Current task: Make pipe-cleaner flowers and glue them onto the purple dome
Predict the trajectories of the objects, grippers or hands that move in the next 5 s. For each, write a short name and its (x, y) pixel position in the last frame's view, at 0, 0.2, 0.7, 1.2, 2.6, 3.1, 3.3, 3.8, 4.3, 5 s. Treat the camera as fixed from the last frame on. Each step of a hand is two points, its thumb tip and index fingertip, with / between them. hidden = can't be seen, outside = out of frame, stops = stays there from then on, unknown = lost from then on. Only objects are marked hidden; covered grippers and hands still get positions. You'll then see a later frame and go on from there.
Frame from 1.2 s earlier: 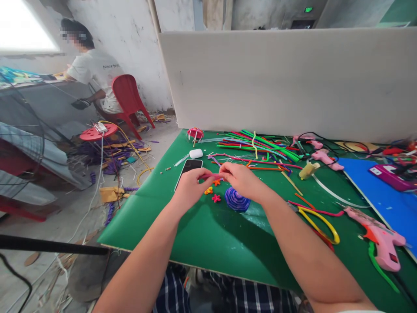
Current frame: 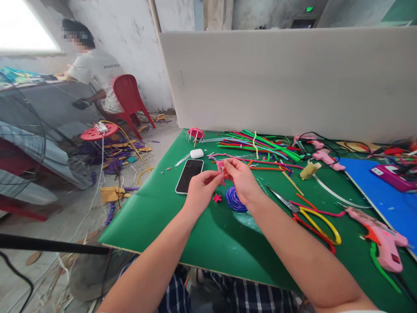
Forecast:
light pink pipe cleaner: (222, 170) (221, 171) (221, 169) (216, 166) (219, 168) (219, 169) (222, 173) (239, 199) (240, 202) (244, 194)
left hand: (225, 176)/(226, 177) (223, 180)/(228, 182) (223, 179)/(225, 180) (215, 173)/(221, 171) (220, 171)/(222, 174) (224, 175)/(225, 182) (227, 178)/(227, 187) (236, 192)/(233, 203) (234, 190)/(238, 201) (251, 198)/(250, 205)
right hand: (222, 161)/(223, 165) (222, 162)/(222, 167) (223, 163)/(222, 166) (218, 167)/(218, 172) (224, 159)/(219, 164) (218, 167)/(218, 169) (221, 169)/(221, 172) (238, 194)/(238, 198) (240, 197)/(240, 199) (248, 192)/(244, 193)

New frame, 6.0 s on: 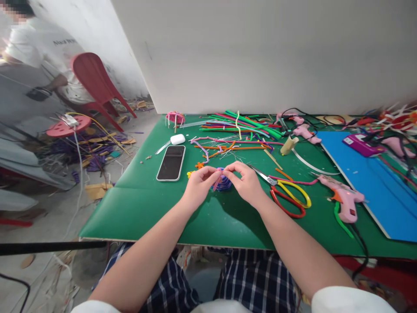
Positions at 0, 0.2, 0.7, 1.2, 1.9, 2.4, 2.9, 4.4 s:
left hand: (222, 171)/(221, 177) (223, 175)/(221, 180) (224, 177)/(224, 174) (214, 175)/(217, 176) (215, 170)/(217, 171) (217, 170)/(217, 172) (217, 174)/(219, 175) (218, 178)/(224, 177)
right hand: (225, 172)/(224, 176) (224, 175)/(224, 180) (226, 169)/(224, 169) (219, 178)/(218, 180) (221, 173)/(221, 173) (220, 174)/(219, 172) (221, 174)/(221, 175) (223, 172)/(222, 171)

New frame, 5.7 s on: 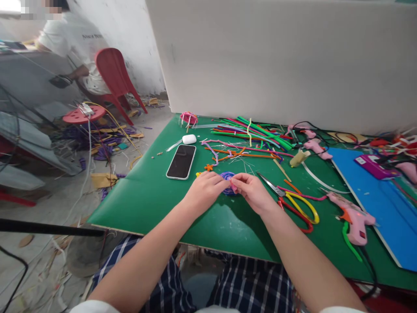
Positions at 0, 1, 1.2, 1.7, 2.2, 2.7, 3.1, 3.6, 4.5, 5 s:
left hand: (228, 185)/(229, 186) (231, 185)/(233, 185) (231, 182)/(232, 183) (233, 180)/(232, 183) (231, 181)/(230, 182) (229, 183)/(228, 185) (229, 181)/(228, 182) (231, 181)/(234, 179) (228, 182)/(226, 181) (230, 179)/(219, 173)

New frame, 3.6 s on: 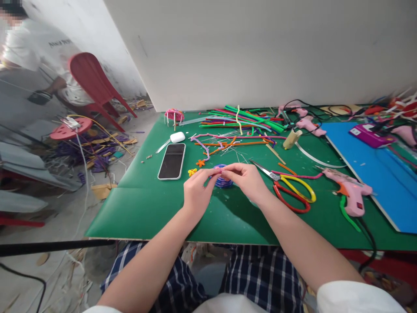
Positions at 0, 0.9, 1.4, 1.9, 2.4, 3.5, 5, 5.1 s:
light pink pipe cleaner: (220, 172) (218, 174) (219, 171) (218, 174) (217, 175) (224, 189) (223, 173) (223, 175)
left hand: (219, 174)/(222, 172) (217, 175)/(215, 175) (218, 172)/(207, 168) (219, 174)/(206, 166) (216, 177)/(213, 174) (224, 192)/(218, 183) (225, 175)/(221, 179) (225, 176)/(222, 179)
right hand: (223, 173)/(219, 171) (220, 174)/(220, 174) (220, 174)/(218, 169) (221, 175)/(216, 175) (220, 174)/(220, 179) (223, 191)/(224, 186) (225, 169)/(222, 172) (224, 171)/(222, 173)

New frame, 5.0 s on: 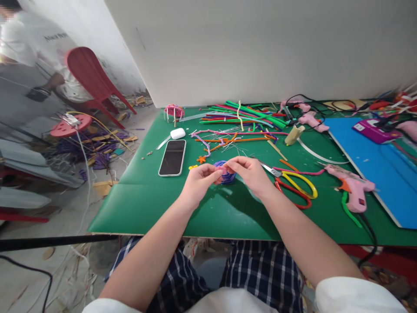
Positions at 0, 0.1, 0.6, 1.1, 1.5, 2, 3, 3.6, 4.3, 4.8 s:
light pink pipe cleaner: (224, 169) (224, 171) (226, 172) (223, 172) (223, 180) (239, 206) (249, 214) (240, 198) (237, 188) (235, 189)
left hand: (226, 171)/(222, 175) (226, 172)/(222, 175) (227, 174)/(224, 178) (223, 171)/(223, 167) (223, 182)/(222, 177) (231, 210)/(238, 210) (250, 215)/(250, 220) (242, 198)/(239, 200) (237, 187)/(236, 186) (234, 189)/(235, 190)
right hand: (226, 165)/(223, 168) (225, 167)/(223, 170) (223, 169)/(223, 172) (225, 172)/(224, 175) (223, 179)/(222, 181) (240, 204)/(237, 210) (252, 212)/(250, 215) (243, 196)/(240, 195) (242, 188)/(238, 188) (239, 189)/(235, 190)

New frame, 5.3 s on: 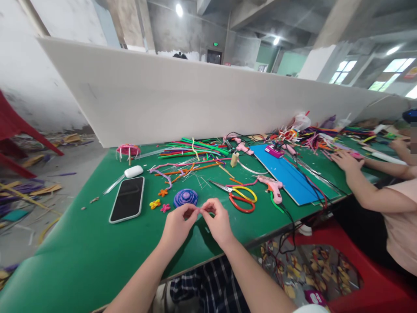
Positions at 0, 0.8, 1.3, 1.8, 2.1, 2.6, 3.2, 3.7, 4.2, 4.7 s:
light pink pipe cleaner: (199, 211) (193, 200) (193, 200) (190, 202) (189, 199) (186, 204) (188, 204) (188, 201) (189, 203) (189, 204)
left hand: (199, 210)/(200, 212) (158, 192)/(157, 184) (173, 199)/(173, 192) (190, 204)/(190, 203) (189, 202)/(185, 192) (188, 207)/(186, 188) (186, 208)/(190, 198) (187, 204)/(190, 197) (188, 203)/(190, 203) (187, 207)/(190, 206)
right hand: (203, 209)/(205, 208) (195, 199)/(199, 194) (193, 200)/(200, 195) (191, 202)/(194, 197) (191, 200)/(188, 199) (190, 204)/(186, 205) (190, 205)/(185, 207) (189, 202)/(188, 202) (190, 204)/(188, 201) (191, 205)/(189, 205)

